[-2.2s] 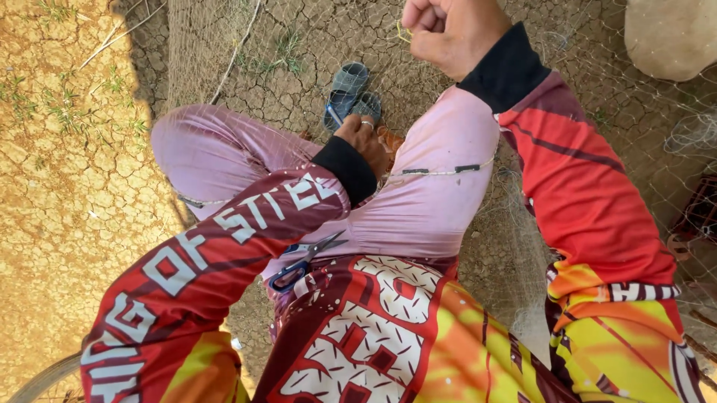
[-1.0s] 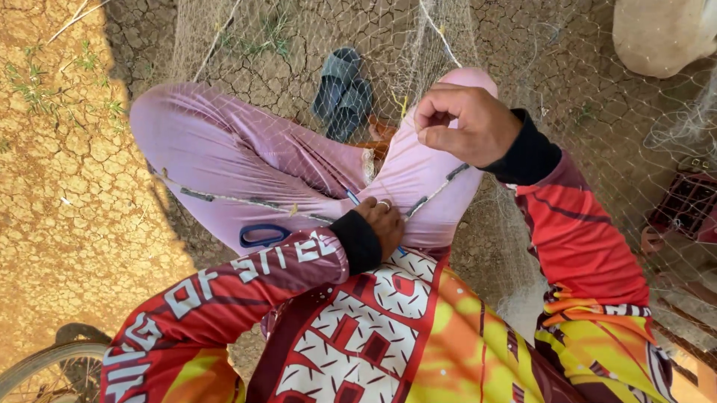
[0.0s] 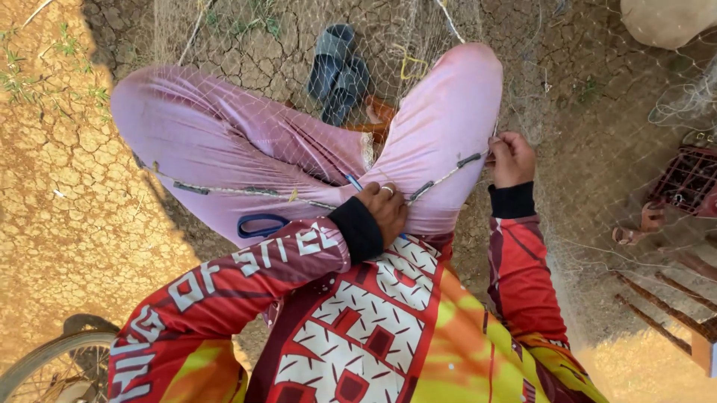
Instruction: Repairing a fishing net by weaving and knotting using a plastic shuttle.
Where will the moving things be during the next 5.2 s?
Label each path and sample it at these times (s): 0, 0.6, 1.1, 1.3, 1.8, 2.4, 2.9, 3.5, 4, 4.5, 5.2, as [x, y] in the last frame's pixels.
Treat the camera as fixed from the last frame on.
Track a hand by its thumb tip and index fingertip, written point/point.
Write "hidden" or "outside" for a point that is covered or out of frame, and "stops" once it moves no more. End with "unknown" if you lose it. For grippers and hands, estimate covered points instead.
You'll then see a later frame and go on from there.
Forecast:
blue plastic netting shuttle: [355, 184] [346, 178] [363, 284] [379, 197] [306, 176] [307, 164] [369, 165] [433, 246] [402, 226] [413, 214] [405, 225]
fishing net with weighted rope: [347, 199] [360, 193] [373, 196] [382, 194] [401, 196] [408, 194] [358, 181] [371, 196] [400, 207] [350, 205] [354, 188]
left hand: [406, 210]/[403, 206] [406, 204]/[409, 192] [381, 338]/[368, 261] [364, 195]/[366, 186] [391, 173]/[387, 167] [390, 168]/[390, 168] [433, 203]/[430, 197] [500, 302]/[506, 291] [387, 233]/[400, 217] [391, 241]/[396, 229] [259, 243]/[239, 235]
right hand: [494, 140]/[495, 142] [492, 174]/[496, 167] [365, 218]/[366, 204] [373, 224]/[373, 214] [377, 229]/[382, 230] [373, 225]/[373, 221] [388, 236]/[385, 228] [419, 217]/[419, 213] [437, 211]/[434, 216] [416, 191]/[417, 198] [413, 175]/[416, 181]

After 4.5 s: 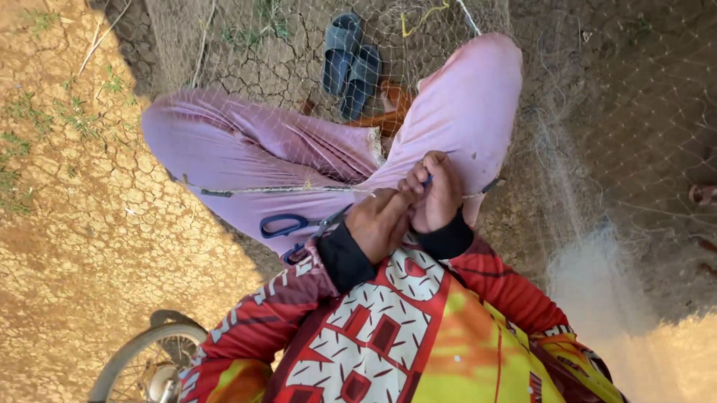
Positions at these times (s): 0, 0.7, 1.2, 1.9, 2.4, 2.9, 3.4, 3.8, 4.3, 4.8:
blue plastic netting shuttle: [426, 182] [423, 194] [429, 170] [419, 171] [422, 183] [425, 200] [429, 212] [430, 177] [420, 146] [419, 153]
fishing net with weighted rope: [364, 182] [367, 166] [383, 122] [393, 110] [368, 78] [349, 134] [357, 181] [352, 152] [343, 145] [355, 158]
left hand: [406, 211]/[409, 198] [291, 229]/[272, 224] [309, 178]/[286, 161] [390, 158]/[393, 157] [394, 84]/[398, 65] [413, 129]/[425, 103] [452, 195]/[452, 208] [393, 160]/[414, 159] [217, 166]/[197, 165] [213, 199]/[212, 209]
right hand: [428, 159]/[430, 166] [423, 144]/[428, 150] [442, 126]/[442, 130] [416, 141]/[413, 146] [422, 153]/[420, 157] [438, 169]/[436, 172] [446, 174]/[447, 175] [444, 129]/[442, 133] [424, 103]/[423, 107] [414, 113]/[415, 118]

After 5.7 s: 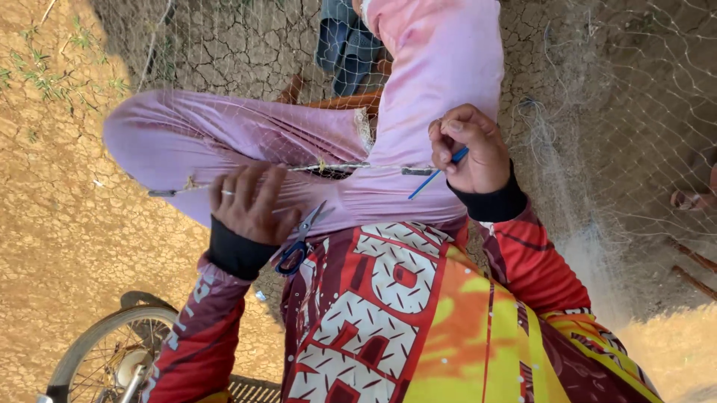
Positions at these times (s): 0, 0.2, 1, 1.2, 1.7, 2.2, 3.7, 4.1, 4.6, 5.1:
blue plastic netting shuttle: [438, 172] [434, 175] [392, 193] [396, 188] [436, 263] [482, 276] [388, 184] [438, 221] [473, 293] [478, 302]
fishing net with weighted rope: [358, 162] [361, 178] [341, 157] [342, 155] [347, 148] [345, 149] [355, 147] [356, 150] [349, 145] [352, 143]
left hand: [295, 196]/[275, 181] [293, 203]/[283, 203] [366, 223]/[359, 204] [394, 206]/[394, 180] [421, 242]/[424, 245] [444, 254]/[445, 265] [380, 192]/[382, 173] [428, 214]/[437, 202] [455, 286]/[465, 285] [460, 291]/[468, 290]
right hand: [452, 126]/[448, 130] [440, 130]/[436, 135] [394, 147]/[389, 152] [394, 149]/[389, 153] [398, 187]/[393, 175] [396, 204]/[412, 181] [428, 178]/[426, 162] [429, 185]/[435, 179] [422, 192]/[416, 181] [428, 191]/[424, 177]

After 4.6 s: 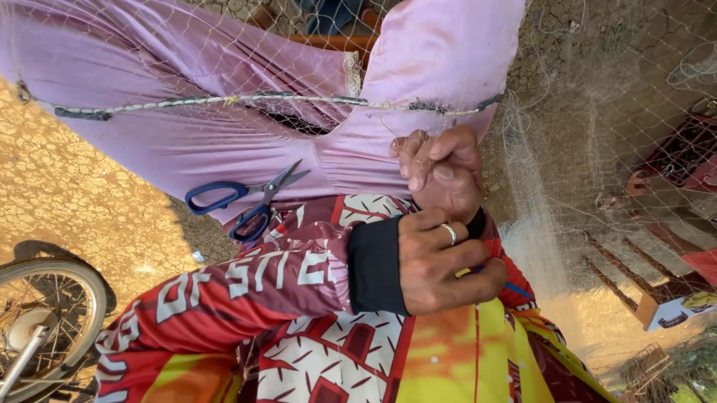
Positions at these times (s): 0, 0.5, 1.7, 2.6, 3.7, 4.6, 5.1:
blue plastic netting shuttle: [510, 287] [508, 295] [360, 150] [361, 120] [365, 157] [463, 253] [553, 259]
fishing net with weighted rope: [364, 103] [366, 101] [372, 104] [388, 107] [379, 106] [365, 101] [364, 105]
left hand: [498, 279]/[493, 276] [495, 284]/[491, 281] [380, 172]/[380, 173] [391, 128]/[386, 129] [375, 170]/[389, 167] [457, 262]/[449, 262] [538, 264]/[545, 250]
right hand: [439, 169]/[435, 156] [445, 168]/[443, 153] [420, 144]/[396, 134] [444, 124]/[421, 112] [425, 161]/[408, 152] [405, 184]/[406, 179] [424, 181]/[420, 170]

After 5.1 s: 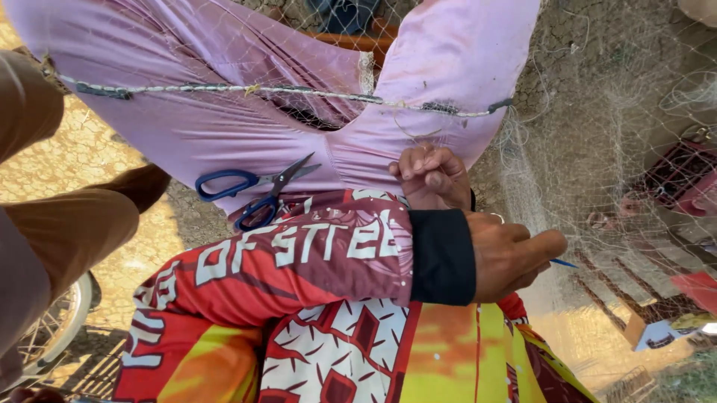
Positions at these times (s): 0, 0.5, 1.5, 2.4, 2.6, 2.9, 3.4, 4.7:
blue plastic netting shuttle: [556, 261] [541, 254] [415, 148] [378, 165] [361, 170] [306, 180] [86, 177] [503, 258]
fishing net with weighted rope: [375, 100] [378, 101] [370, 95] [383, 99] [384, 95] [402, 98] [414, 101] [404, 109]
left hand: [540, 265]/[548, 252] [528, 261]/[539, 245] [441, 167]/[459, 138] [365, 173]/[380, 169] [351, 179]/[366, 181] [310, 189]/[326, 182] [29, 224]/[13, 135] [496, 228]/[502, 220]
right hand: [430, 179]/[426, 168] [431, 171]/[425, 166] [436, 145]/[408, 149] [404, 160]/[392, 156] [386, 173]/[381, 163] [366, 172]/[361, 168] [365, 164]/[373, 162] [388, 169]/[389, 165]

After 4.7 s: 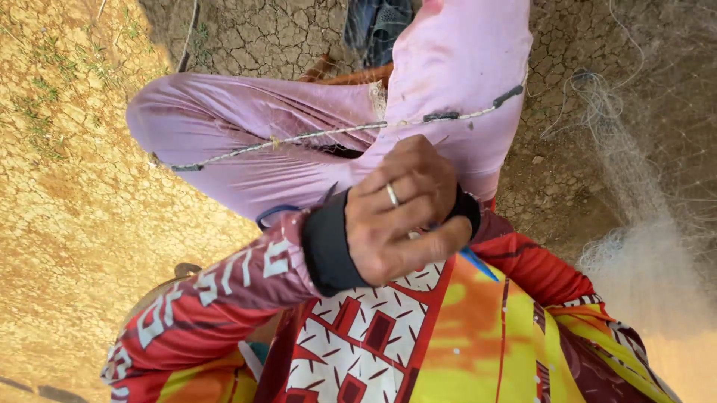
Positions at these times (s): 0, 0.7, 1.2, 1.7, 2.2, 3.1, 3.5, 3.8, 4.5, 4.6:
blue plastic netting shuttle: [468, 256] [413, 232] [356, 164] [337, 162] [342, 158] [341, 169] [366, 163] [428, 272] [410, 220] [416, 223]
fishing net with weighted rope: [381, 123] [361, 123] [360, 118] [357, 118] [356, 119] [354, 123] [352, 122] [354, 126] [355, 122] [357, 120]
left hand: [455, 226]/[463, 217] [397, 235]/[405, 216] [346, 170]/[344, 163] [333, 165]/[329, 154] [334, 157]/[331, 145] [330, 170]/[321, 140] [368, 168]/[355, 137] [412, 229]/[411, 227] [392, 231]/[400, 216] [396, 231]/[404, 215]
right hand: [380, 182]/[379, 178] [414, 139]/[411, 140] [423, 144]/[418, 156] [418, 144]/[413, 153] [420, 141]/[415, 152] [408, 145]/[401, 151] [400, 148]/[394, 150] [398, 143]/[396, 148] [413, 162]/[408, 166] [419, 160]/[414, 164]

